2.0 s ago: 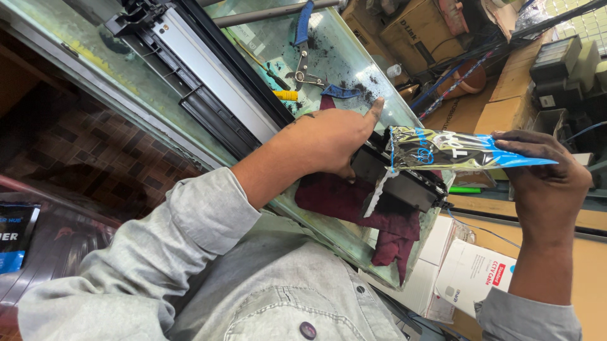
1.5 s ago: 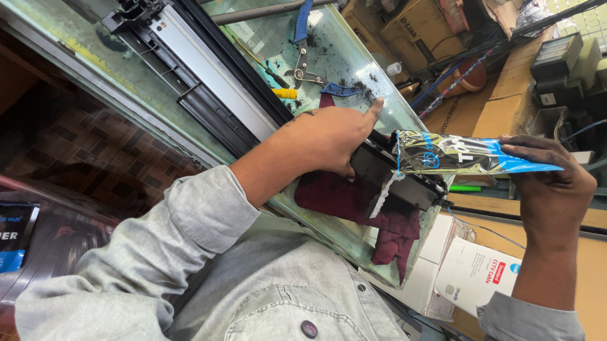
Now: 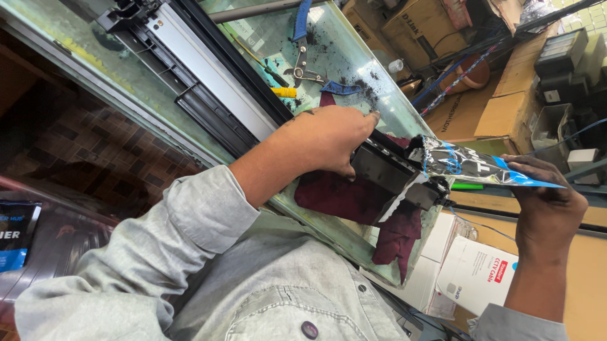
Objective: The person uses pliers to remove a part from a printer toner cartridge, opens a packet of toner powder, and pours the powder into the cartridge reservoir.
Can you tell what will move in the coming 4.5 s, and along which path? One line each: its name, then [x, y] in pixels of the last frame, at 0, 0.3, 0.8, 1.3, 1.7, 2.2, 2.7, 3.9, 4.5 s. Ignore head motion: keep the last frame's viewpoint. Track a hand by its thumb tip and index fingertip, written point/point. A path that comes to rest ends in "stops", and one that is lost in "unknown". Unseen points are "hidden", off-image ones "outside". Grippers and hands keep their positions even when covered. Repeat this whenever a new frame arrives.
blue and silver toner powder packet: [479, 166] [477, 169] [481, 172] [485, 174] [490, 176] [494, 180] [495, 182] [502, 188] [506, 190]
left hand: [347, 176]/[372, 113] [348, 176]/[364, 127] [347, 177]/[362, 129] [347, 178]/[361, 131] stops
right hand: [502, 180]/[509, 170] [504, 182]/[513, 171] [507, 181]/[519, 168] [512, 183]/[525, 169] [517, 186]/[530, 174] [522, 190]/[532, 179] [524, 191]/[534, 183] [531, 199]/[541, 192] [532, 202]/[545, 193]

